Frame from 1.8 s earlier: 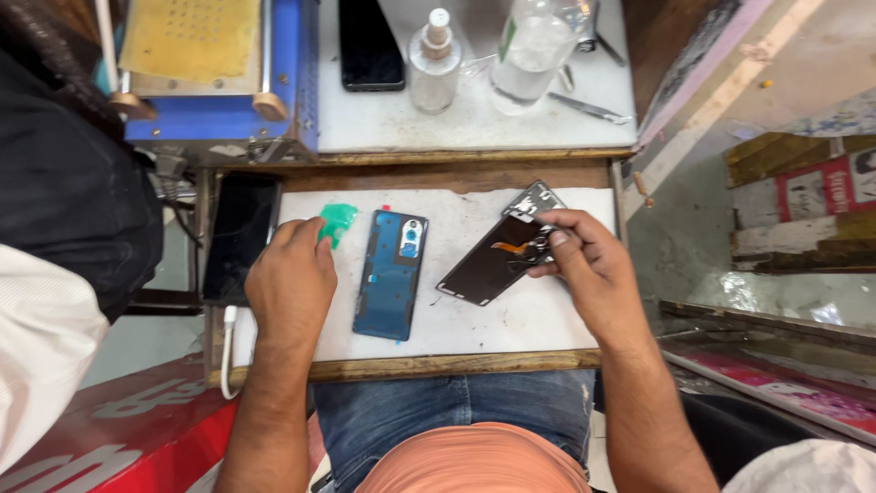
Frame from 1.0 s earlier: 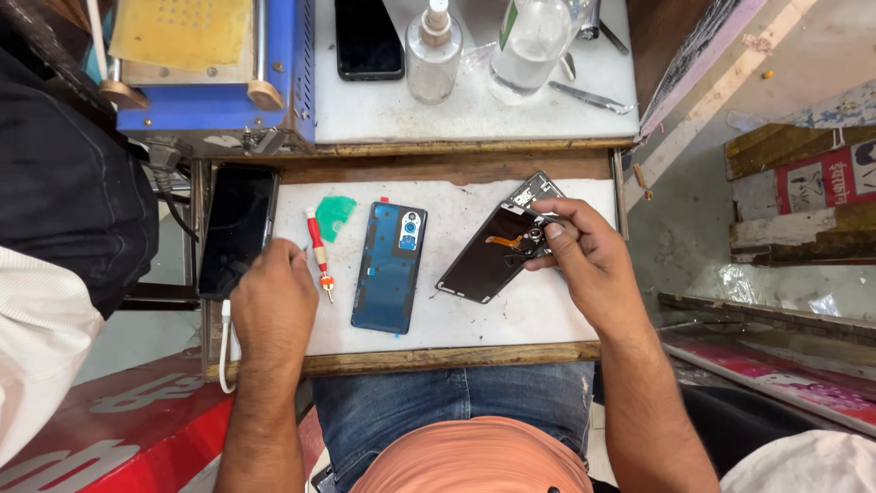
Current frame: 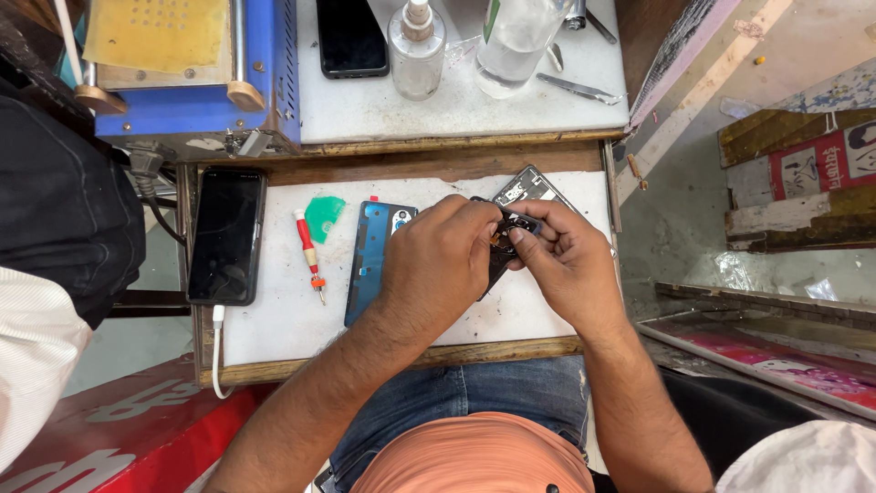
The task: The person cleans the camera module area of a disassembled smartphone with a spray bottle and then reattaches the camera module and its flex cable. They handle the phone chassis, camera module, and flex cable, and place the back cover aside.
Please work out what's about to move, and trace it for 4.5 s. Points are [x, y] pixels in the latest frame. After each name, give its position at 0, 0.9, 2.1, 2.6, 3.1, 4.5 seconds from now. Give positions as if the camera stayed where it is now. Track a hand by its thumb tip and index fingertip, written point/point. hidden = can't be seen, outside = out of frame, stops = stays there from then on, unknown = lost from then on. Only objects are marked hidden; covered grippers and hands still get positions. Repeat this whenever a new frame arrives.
black phone chassis with orange flex cable: [498, 246] [509, 253] [539, 273] [543, 286] [539, 285] [560, 309]
left hand: [487, 229]/[493, 217] [502, 230]/[506, 228] [534, 251]/[534, 240] [539, 263]/[541, 252] [532, 277]/[534, 257] [556, 288]/[555, 277]
right hand: [515, 233]/[509, 211] [521, 238]/[522, 217] [545, 259]/[541, 233] [551, 269]/[547, 243] [569, 266]/[562, 236] [586, 289]/[572, 263]

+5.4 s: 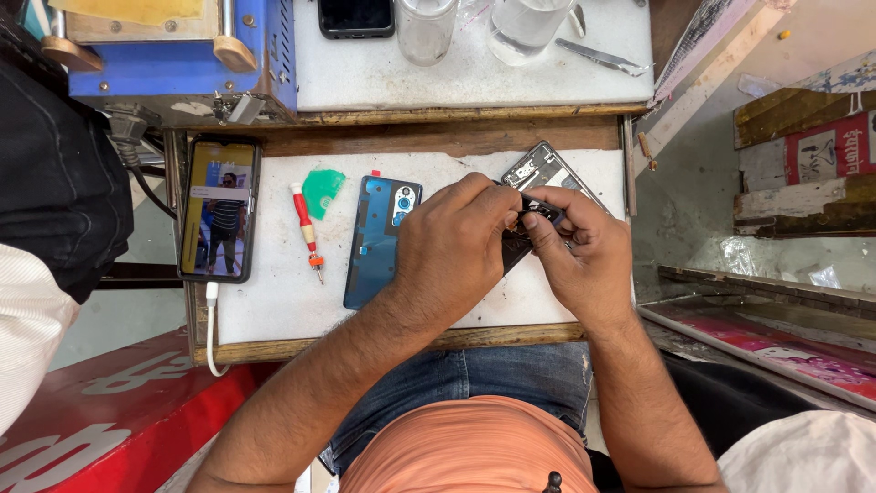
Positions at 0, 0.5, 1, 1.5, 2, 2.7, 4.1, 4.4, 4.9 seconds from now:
black phone chassis with orange flex cable: [515, 236] [515, 235] [506, 243] [501, 239] [524, 215] [481, 235] [485, 192] [540, 162] [587, 185]
left hand: [510, 213]/[511, 210] [506, 213]/[511, 199] [502, 214]/[507, 203] [494, 216]/[497, 195] [492, 223]/[491, 216] [425, 204]/[420, 199] [381, 207]/[366, 204] [466, 254]/[464, 245] [470, 245]/[466, 235]
right hand: [526, 218]/[530, 193] [524, 220]/[526, 191] [518, 220]/[519, 195] [510, 219]/[507, 190] [508, 220]/[507, 184] [534, 195]/[522, 170] [539, 232]/[529, 207] [508, 241]/[514, 216] [507, 241]/[522, 214]

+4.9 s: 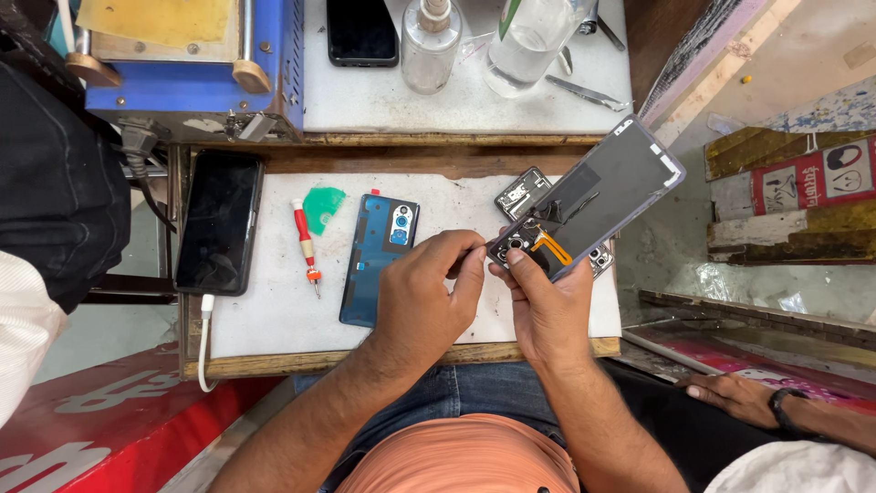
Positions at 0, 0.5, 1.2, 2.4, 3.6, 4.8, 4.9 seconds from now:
black phone chassis with orange flex cable: [589, 200] [596, 199] [578, 196] [571, 184] [574, 187] [566, 175] [563, 177]
left hand: [483, 252]/[479, 243] [483, 248]/[483, 239] [487, 255]/[483, 258] [485, 240]/[479, 238] [495, 253]/[496, 254] [484, 233]/[473, 234] [482, 233]/[470, 234]
right hand: [515, 251]/[528, 227] [509, 253]/[527, 228] [508, 261]/[515, 236] [509, 247]/[516, 220] [516, 259]/[523, 229] [498, 235]/[510, 215] [496, 236]/[506, 218]

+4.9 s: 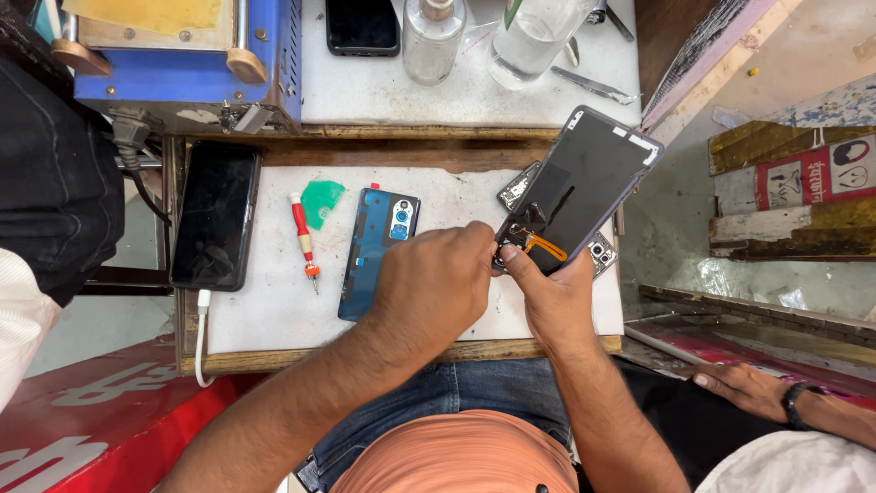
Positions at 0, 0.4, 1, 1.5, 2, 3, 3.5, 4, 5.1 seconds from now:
black phone chassis with orange flex cable: [578, 192] [574, 198] [563, 205] [558, 206] [557, 202] [579, 199] [586, 196] [591, 204] [577, 209]
left hand: [493, 250]/[481, 251] [488, 252]/[480, 254] [487, 267]/[479, 271] [486, 266]/[476, 272] [489, 264]/[480, 267] [477, 261]/[485, 245] [493, 250]/[492, 240] [499, 256]/[498, 251] [501, 273]/[497, 274]
right hand: [506, 250]/[517, 231] [503, 256]/[508, 242] [506, 270]/[508, 248] [504, 273]/[505, 248] [506, 267]/[508, 244] [514, 256]/[515, 238] [513, 255]/[517, 235] [515, 261]/[519, 245] [522, 280]/[515, 258]

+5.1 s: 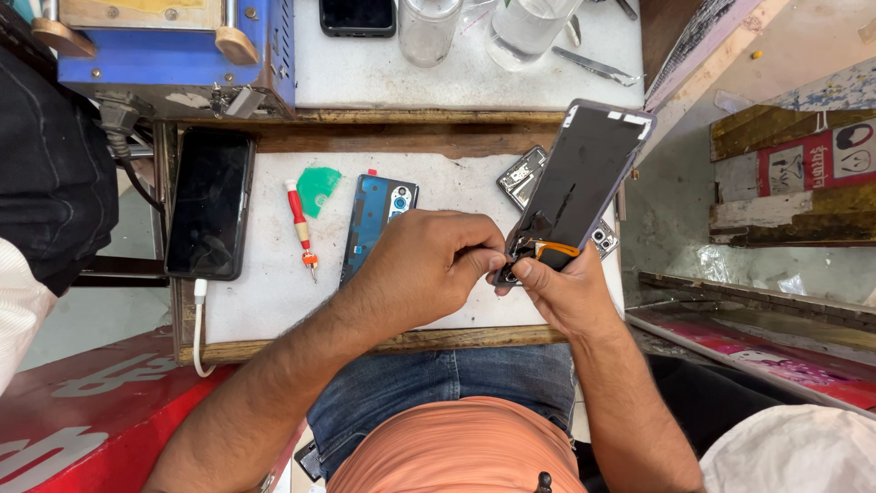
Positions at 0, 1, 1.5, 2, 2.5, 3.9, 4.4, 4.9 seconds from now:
black phone chassis with orange flex cable: [578, 190] [556, 193] [583, 197] [577, 194] [565, 197] [556, 188] [555, 181] [562, 187]
left hand: [500, 257]/[497, 257] [306, 204]/[294, 184] [496, 247]/[502, 219] [494, 241]/[499, 212] [487, 232]/[483, 224] [495, 237]/[484, 231] [470, 244]/[486, 210] [484, 230]/[481, 221]
right hand: [522, 264]/[514, 242] [559, 228]/[515, 221] [559, 241]/[541, 212] [550, 233]/[532, 209] [541, 235]/[523, 211] [549, 219]/[525, 203] [549, 214]/[521, 197] [543, 223]/[528, 198]

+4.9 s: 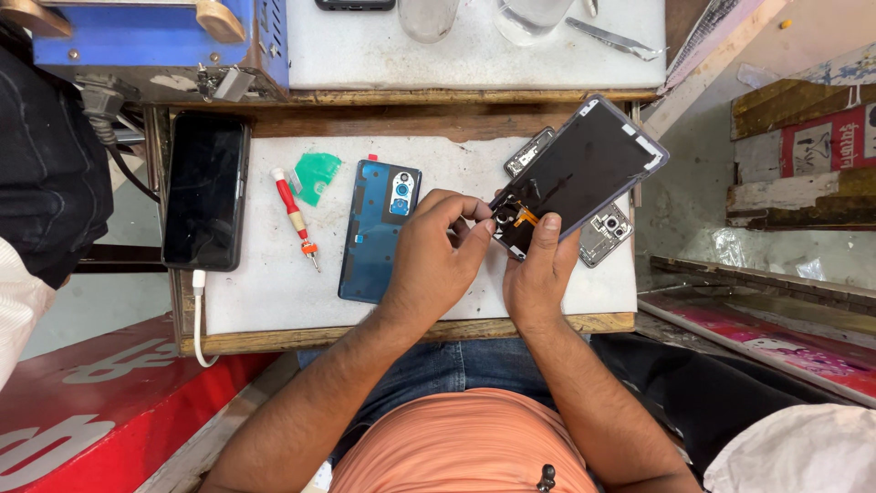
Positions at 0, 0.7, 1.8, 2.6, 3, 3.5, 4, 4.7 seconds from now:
black phone chassis with orange flex cable: [575, 178] [567, 176] [528, 220] [532, 217] [523, 211] [507, 216] [503, 218] [500, 220]
left hand: [490, 224]/[487, 214] [492, 226]/[481, 223] [469, 226]/[457, 180] [513, 224]/[511, 196] [501, 219]/[506, 199] [503, 201]/[484, 146] [502, 198]/[495, 177] [472, 191]/[461, 160]
right hand: [554, 217]/[538, 189] [547, 213]/[528, 190] [643, 162]/[622, 124] [594, 146]/[560, 116] [562, 186]/[566, 137] [518, 209]/[535, 151] [518, 209]/[556, 180] [519, 208]/[546, 189]

